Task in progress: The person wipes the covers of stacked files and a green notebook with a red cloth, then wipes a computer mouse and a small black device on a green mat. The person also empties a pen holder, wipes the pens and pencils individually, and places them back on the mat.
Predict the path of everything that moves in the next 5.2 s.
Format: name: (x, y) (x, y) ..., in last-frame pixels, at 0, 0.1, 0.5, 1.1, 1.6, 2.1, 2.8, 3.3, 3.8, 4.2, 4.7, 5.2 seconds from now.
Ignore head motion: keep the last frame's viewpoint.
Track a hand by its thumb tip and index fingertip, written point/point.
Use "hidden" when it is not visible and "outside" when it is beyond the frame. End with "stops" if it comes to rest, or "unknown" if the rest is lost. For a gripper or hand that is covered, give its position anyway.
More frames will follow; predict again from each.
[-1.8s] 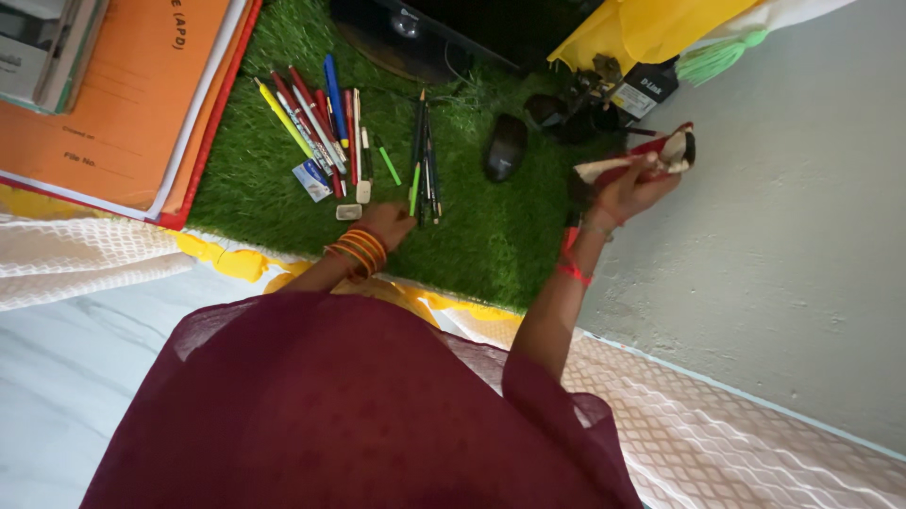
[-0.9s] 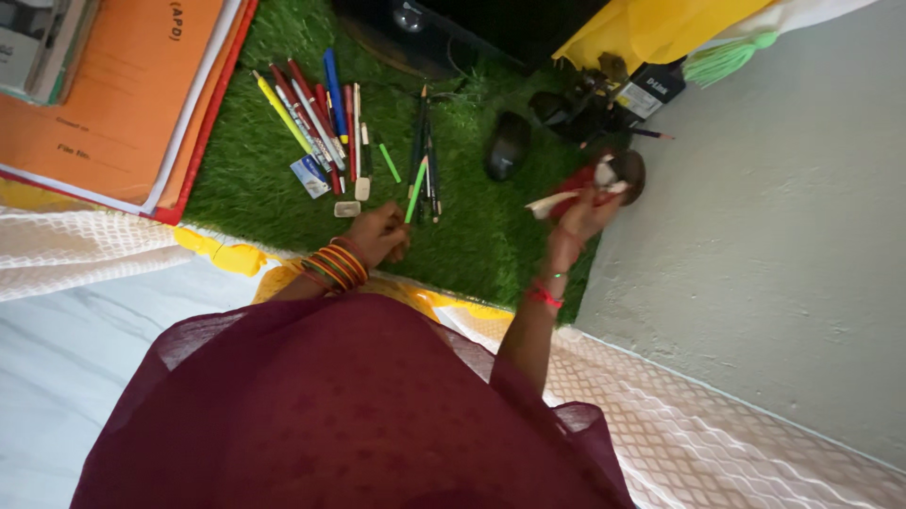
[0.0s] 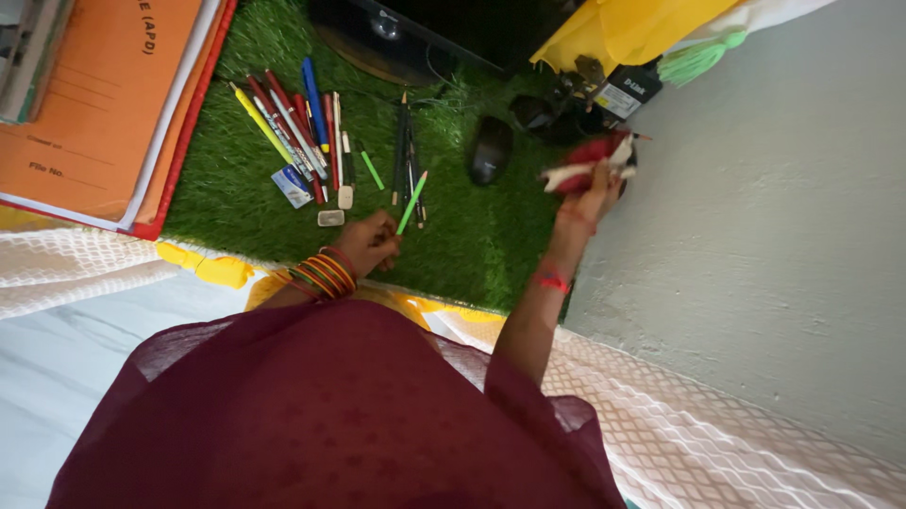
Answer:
red and white cloth: (592, 161) (600, 139) (488, 187) (404, 220) (437, 198) (567, 192) (621, 140) (496, 171) (415, 182) (434, 197) stops
light green pencil: (412, 202) (415, 203) (419, 187) (421, 187) (421, 208) (539, 176) hidden hidden hidden hidden hidden hidden
dark pencil: hidden hidden hidden hidden hidden hidden hidden hidden (417, 139) (421, 148) (426, 159) (419, 139)
left hand: (397, 242)/(394, 236) (399, 244)/(396, 237) (402, 229)/(400, 221) (398, 227)/(403, 217) (402, 231)/(398, 221) (397, 214)/(395, 196) (400, 186)/(402, 169) (395, 182)/(395, 170) (386, 179)/(387, 165) (399, 195)/(397, 187) (403, 205)/(399, 203) (392, 190)/(391, 185)
right hand: (603, 162)/(609, 158) (612, 145)/(618, 141) (497, 188)/(512, 172) (407, 214)/(407, 197) (440, 196)/(442, 190) (573, 186)/(585, 179) (633, 135)/(649, 121) (507, 178)/(513, 159) (407, 198)/(420, 183) (425, 188)/(438, 183) (424, 183)/(437, 163) (425, 196)/(436, 176)

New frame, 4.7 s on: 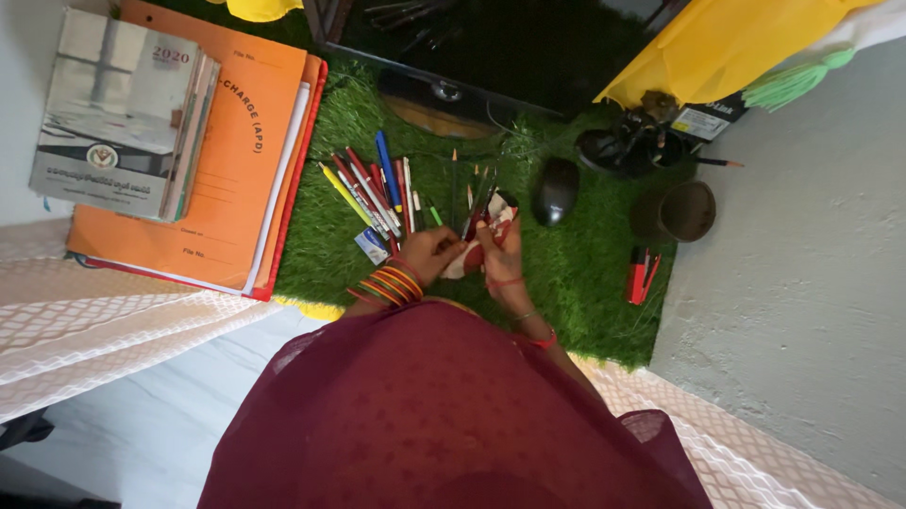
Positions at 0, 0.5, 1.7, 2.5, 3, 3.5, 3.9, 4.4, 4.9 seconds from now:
red and white cloth: (488, 229) (487, 232) (542, 230) (710, 174) (681, 196) (539, 263) (560, 295) (553, 293) (513, 268)
dark pencil: (481, 202) (474, 185) (501, 237) hidden hidden hidden hidden hidden hidden
left hand: (462, 246)/(458, 244) (451, 233)/(450, 228) (475, 246)/(472, 238) (468, 239)/(469, 229) (473, 241)/(473, 230) (519, 292)/(529, 262) (528, 308)/(533, 295) (472, 268)/(466, 252) (435, 267)/(420, 250)
right hand: (481, 224)/(492, 204) (482, 235)/(492, 215) (553, 215)/(550, 216) (715, 168)/(725, 171) (687, 198)/(692, 202) (531, 271)/(553, 259) (548, 305)/(573, 296) (555, 291)/(563, 294) (515, 263)/(523, 265)

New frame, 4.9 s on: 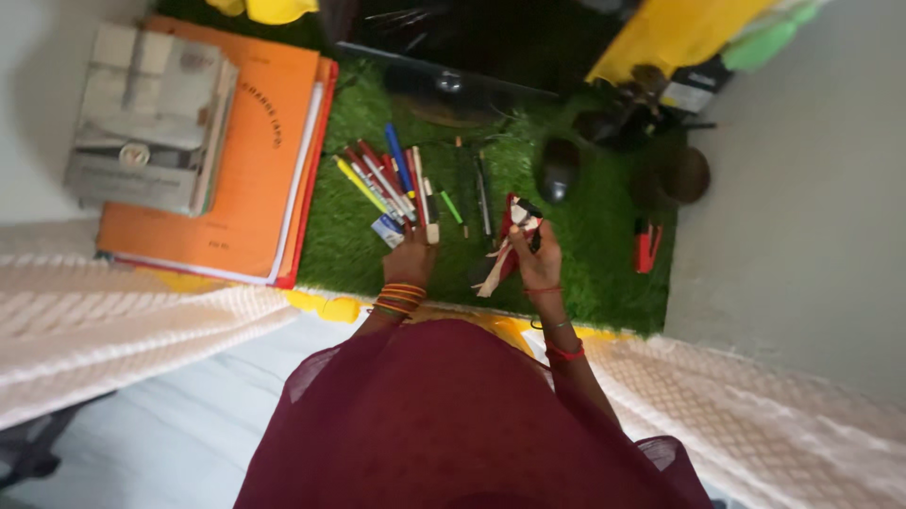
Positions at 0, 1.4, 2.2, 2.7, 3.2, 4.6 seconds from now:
red and white cloth: (512, 235) (482, 238) (520, 219) (538, 218) (750, 182) (519, 224)
dark teal pencil: (462, 187) (500, 172) (493, 230) (517, 225) (708, 170) hidden
left hand: (437, 245)/(421, 230) (477, 250)/(471, 241) (470, 260)/(463, 252) (472, 252)/(460, 246) (468, 239)/(455, 231) (474, 226)/(463, 225)
right hand: (514, 229)/(522, 231) (475, 227)/(476, 241) (517, 208)/(514, 214) (539, 207)/(538, 212) (741, 165)/(773, 167) (522, 212)/(537, 200)

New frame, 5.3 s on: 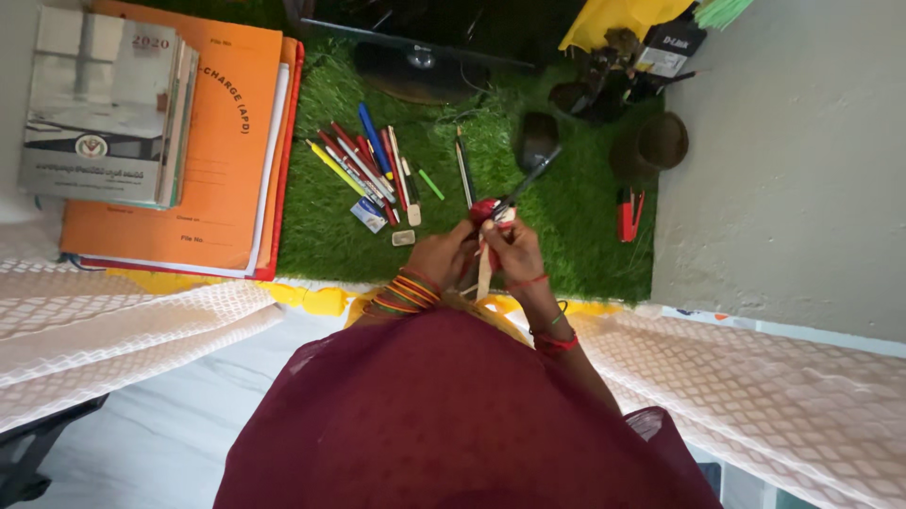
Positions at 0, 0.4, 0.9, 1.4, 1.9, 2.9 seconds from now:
red and white cloth: (491, 229) (513, 236) (539, 244) (577, 216) (533, 171) (527, 195)
black pen: (527, 181) (510, 230) (501, 247) (508, 225) (491, 207) (512, 184)
left hand: (471, 248)/(471, 232) (469, 263)/(463, 251) (475, 264)/(450, 263) (468, 247)/(453, 233) (476, 229)/(478, 210) (508, 195)/(507, 176)
right hand: (489, 225)/(486, 229) (514, 226)/(510, 219) (542, 230)/(538, 221) (589, 200)/(589, 190) (545, 174)/(534, 172) (533, 189)/(541, 179)

